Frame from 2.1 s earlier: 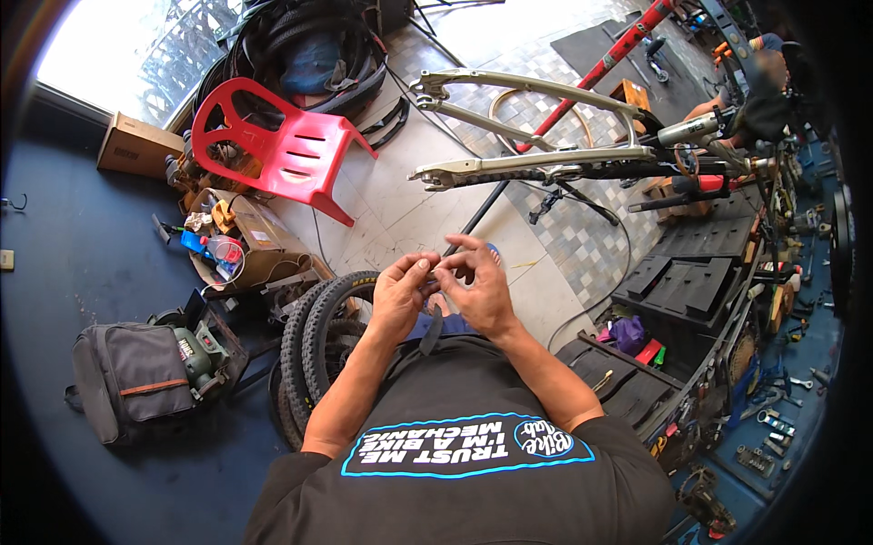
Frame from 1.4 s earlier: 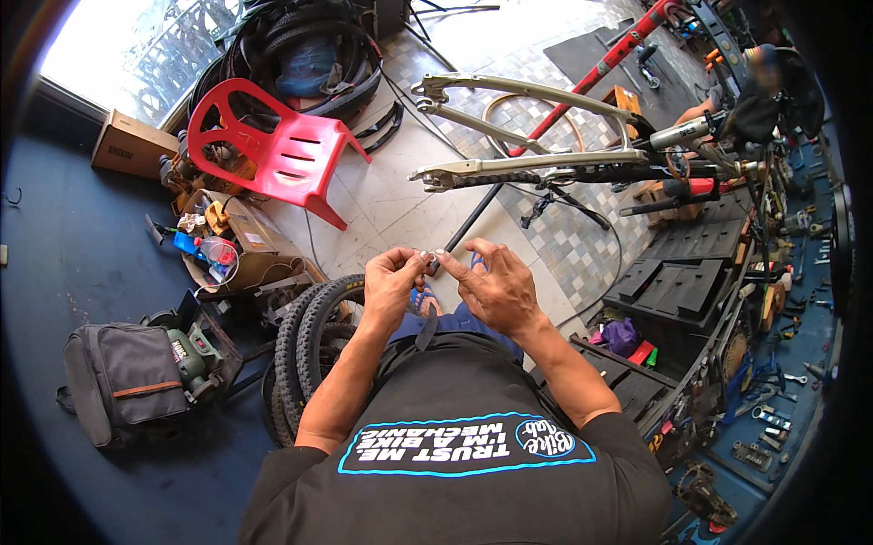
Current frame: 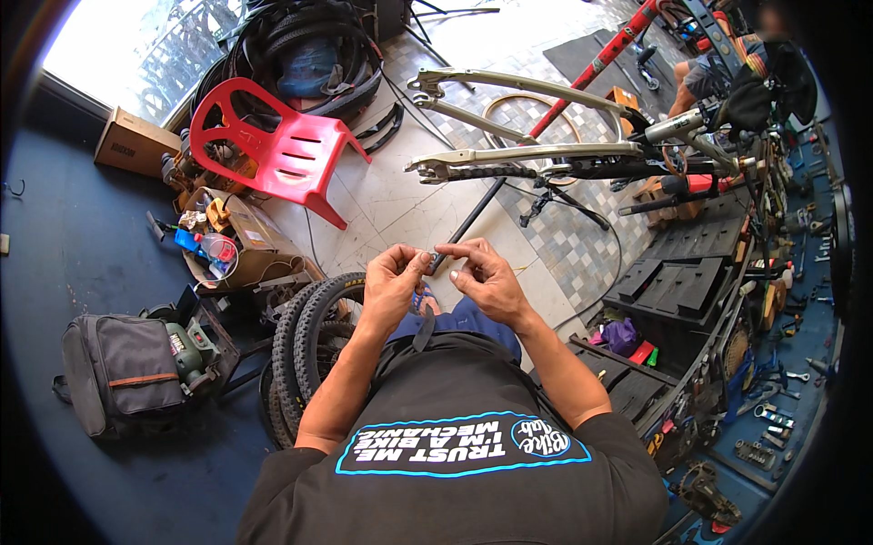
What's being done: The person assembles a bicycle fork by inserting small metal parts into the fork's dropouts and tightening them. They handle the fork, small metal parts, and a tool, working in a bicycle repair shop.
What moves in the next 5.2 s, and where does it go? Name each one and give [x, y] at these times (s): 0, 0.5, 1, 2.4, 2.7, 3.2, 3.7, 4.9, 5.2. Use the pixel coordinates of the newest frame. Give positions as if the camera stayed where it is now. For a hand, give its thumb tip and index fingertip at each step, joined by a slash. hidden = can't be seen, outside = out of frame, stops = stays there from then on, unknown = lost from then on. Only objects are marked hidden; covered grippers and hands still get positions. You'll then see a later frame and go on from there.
small metal washer: [432, 256] [443, 248] [449, 184] [443, 179] [442, 179] hidden hidden hidden hidden
small metal washer: hidden hidden hidden hidden hidden [420, 258] hidden [602, 448] [601, 446]
left hand: [427, 254]/[428, 261] [436, 241]/[439, 250] [417, 231]/[420, 243] [391, 239]/[395, 251] [388, 240]/[391, 252] [411, 227]/[439, 232] [518, 261]/[536, 268] [604, 446]/[601, 447] [604, 443]/[600, 444]
right hand: [454, 277]/[441, 253] [448, 255]/[448, 244] [451, 188]/[459, 182] [445, 182]/[453, 169] [443, 184]/[452, 171] [448, 243]/[456, 219] [524, 311]/[529, 287] [594, 529]/[605, 524] [593, 523]/[606, 521]

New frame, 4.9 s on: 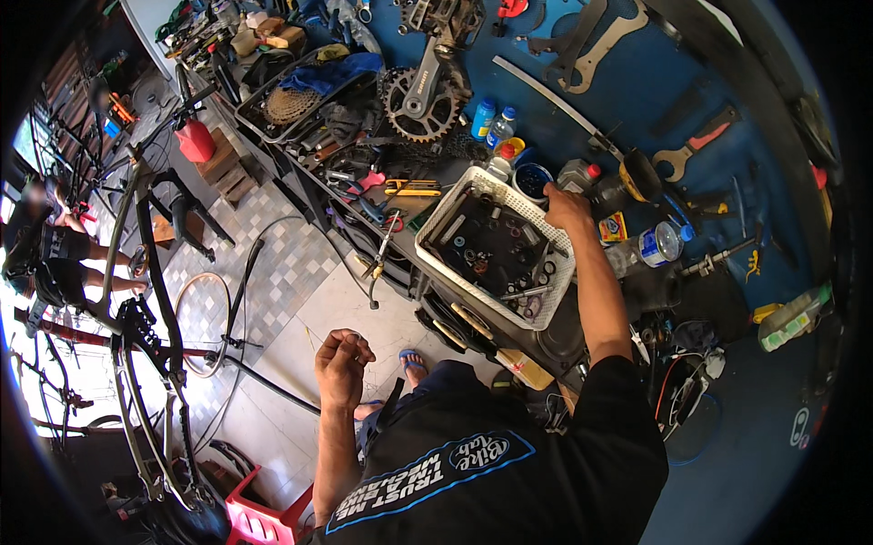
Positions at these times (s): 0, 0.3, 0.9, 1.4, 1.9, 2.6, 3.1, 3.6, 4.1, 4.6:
small metal washer: [355, 335] [352, 338] [314, 343] [280, 347] [246, 367] [242, 370] [218, 380] [224, 377] [239, 363] [243, 359]
small metal washer: hidden hidden hidden hidden hidden hidden [230, 393] [227, 381] [227, 361] [235, 351]
left hand: [350, 337]/[354, 337] [344, 339]/[350, 339] [342, 340]/[346, 340] [274, 349]/[279, 355] [240, 370]/[244, 380] [235, 372]/[238, 383] [215, 383]/[220, 377] [221, 381]/[227, 376] [227, 368]/[227, 368] [235, 358]/[234, 360]
right hand: [556, 211]/[550, 191] [546, 216]/[545, 192] [542, 209]/[540, 189] [357, 309]/[313, 300] [296, 345]/[245, 368] [289, 358]/[236, 372] [282, 374]/[235, 372] [248, 381]/[210, 361] [241, 361]/[234, 324] [247, 361]/[235, 327]

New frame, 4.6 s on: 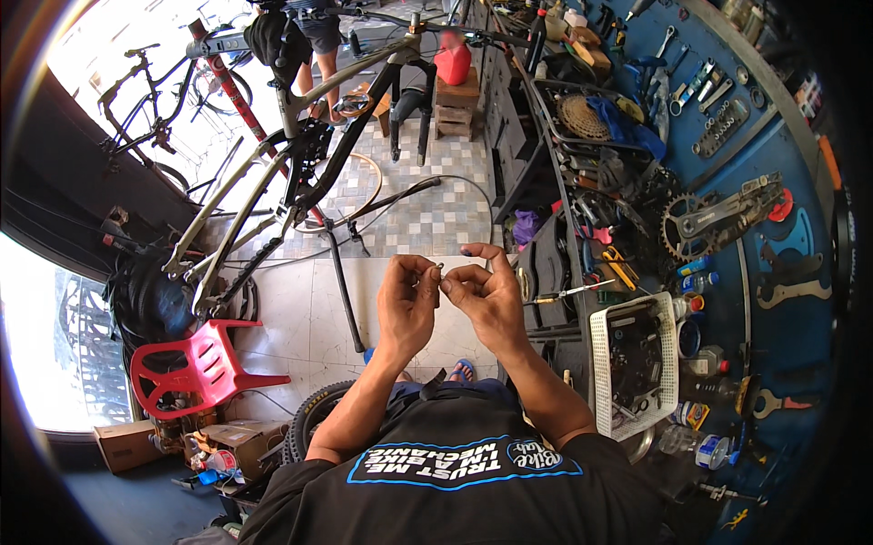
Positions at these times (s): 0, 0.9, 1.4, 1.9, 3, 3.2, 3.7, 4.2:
small metal washer: [443, 279] hidden hidden [555, 307] [238, 329] [223, 322] [211, 292] [204, 271]
small metal washer: [439, 266] [435, 262] [452, 281] [471, 294] [239, 328] [226, 318] [202, 323] [181, 328]
left hand: [435, 271]/[429, 270] [434, 263]/[427, 270] [442, 277]/[441, 280] [464, 290]/[461, 294] [234, 324]/[241, 327] [221, 318]/[227, 322] [195, 314]/[199, 317] [173, 334]/[175, 335]
right hand: [447, 284]/[462, 251] [477, 309]/[448, 281] [483, 327]/[467, 293] [554, 310]/[563, 313] [246, 332]/[237, 324] [229, 323]/[221, 316] [248, 299]/[246, 294] [208, 273]/[206, 264]

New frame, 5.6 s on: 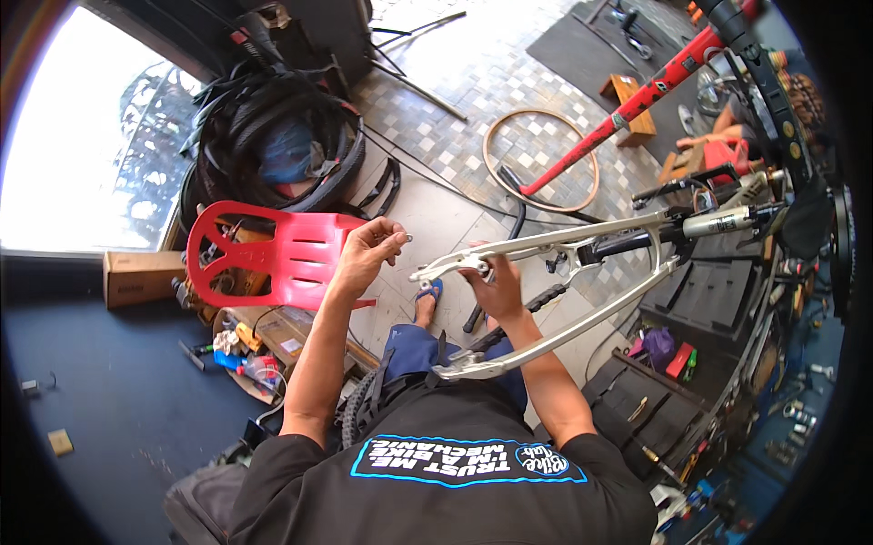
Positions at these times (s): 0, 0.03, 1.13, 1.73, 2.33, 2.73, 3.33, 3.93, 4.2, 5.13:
silver bicycle frame with forked rear stays: [573, 279] [573, 279] [573, 279] [573, 279] [573, 279] [557, 279] [559, 257] [555, 265] [555, 270] [559, 278]
small metal washer: [408, 237] [412, 234] [460, 264] [457, 272] hidden hidden hidden hidden hidden hidden
left hand: [402, 235]/[402, 237] [406, 232]/[407, 234] [454, 265]/[454, 262] [448, 270]/[456, 267] [448, 259]/[458, 256] [435, 245]/[443, 246] [439, 236]/[449, 233] [445, 243]/[456, 249] [447, 242]/[462, 247] [460, 245]/[472, 254]
right hand: [459, 267]/[475, 249] [465, 269]/[482, 252] [520, 309]/[524, 306] [519, 305]/[523, 303] [517, 341]/[525, 337] [483, 366]/[485, 343] [473, 336]/[480, 330] [481, 340]/[484, 327] [482, 342]/[485, 330] [485, 354]/[494, 341]

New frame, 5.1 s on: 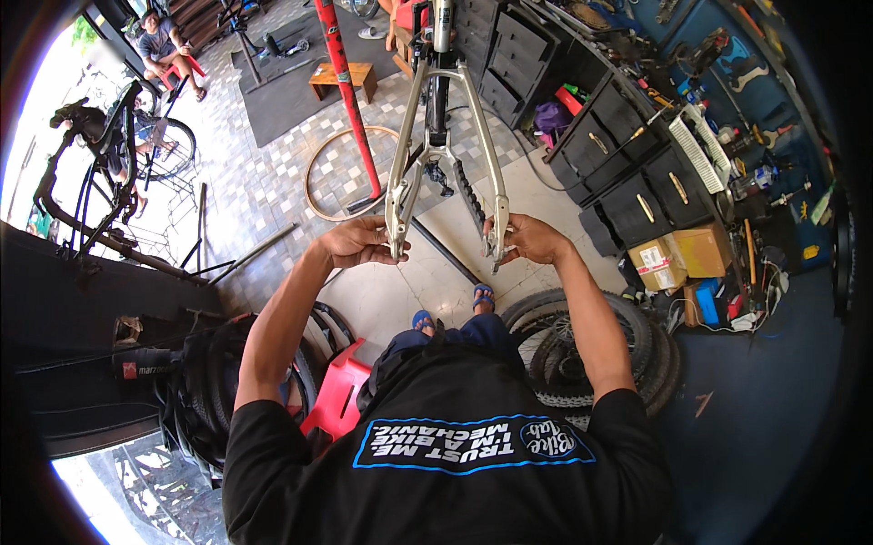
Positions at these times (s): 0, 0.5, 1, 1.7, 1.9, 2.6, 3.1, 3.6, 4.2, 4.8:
left hand: [391, 231]/[403, 226] [393, 226]/[406, 222] [398, 226]/[409, 220] [408, 220]/[421, 211] [407, 220]/[419, 209] [400, 222]/[411, 212] [391, 224]/[405, 212] [383, 225]/[398, 215] [370, 226]/[384, 213] [364, 231]/[365, 225]
right hand: [495, 241]/[485, 231] [507, 242]/[495, 227] [509, 230]/[502, 226] [523, 210]/[516, 217] [523, 213]/[516, 216] [519, 223]/[508, 221] [512, 227]/[499, 216] [510, 228]/[495, 209] [497, 232]/[488, 210] [492, 236]/[480, 221]

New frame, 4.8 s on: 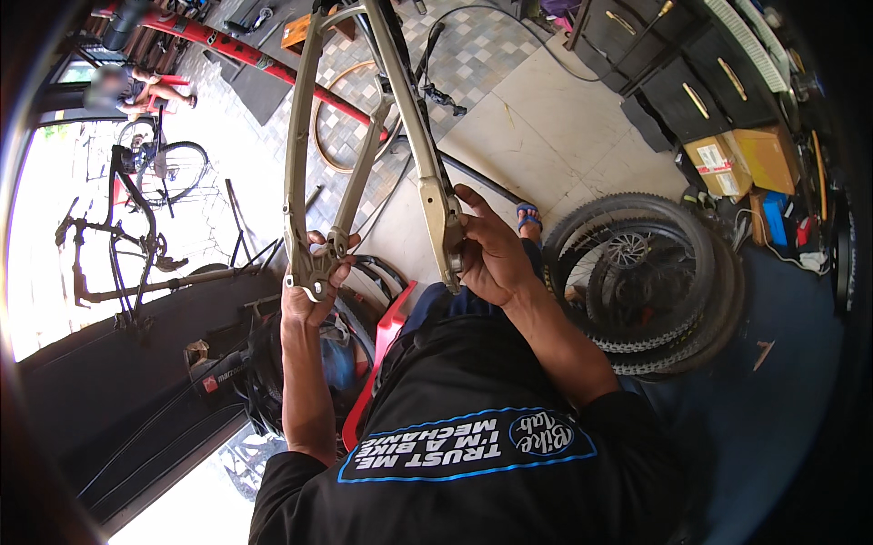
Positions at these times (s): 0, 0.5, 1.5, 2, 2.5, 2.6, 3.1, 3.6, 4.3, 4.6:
silver bicycle frame with forked rear stays: [366, 150] [360, 147] [362, 155] [365, 155] [364, 157] [364, 156] [374, 142] [406, 125] [399, 116] [409, 118]
left hand: [316, 250]/[319, 240] [314, 265]/[319, 255] [334, 280]/[327, 248] [335, 284]/[325, 252] [341, 276]/[328, 260] [345, 273]/[329, 258] [345, 281]/[345, 252] [371, 253]/[360, 239] [365, 259]/[358, 242] [365, 264]/[357, 247]
right hand: [464, 217]/[453, 191] [465, 225]/[453, 197] [470, 229]/[456, 191] [471, 230]/[458, 193] [472, 231]/[459, 196] [469, 228]/[458, 196] [485, 217]/[470, 191] [530, 193]/[511, 163] [531, 199]/[509, 167] [531, 196]/[512, 183]

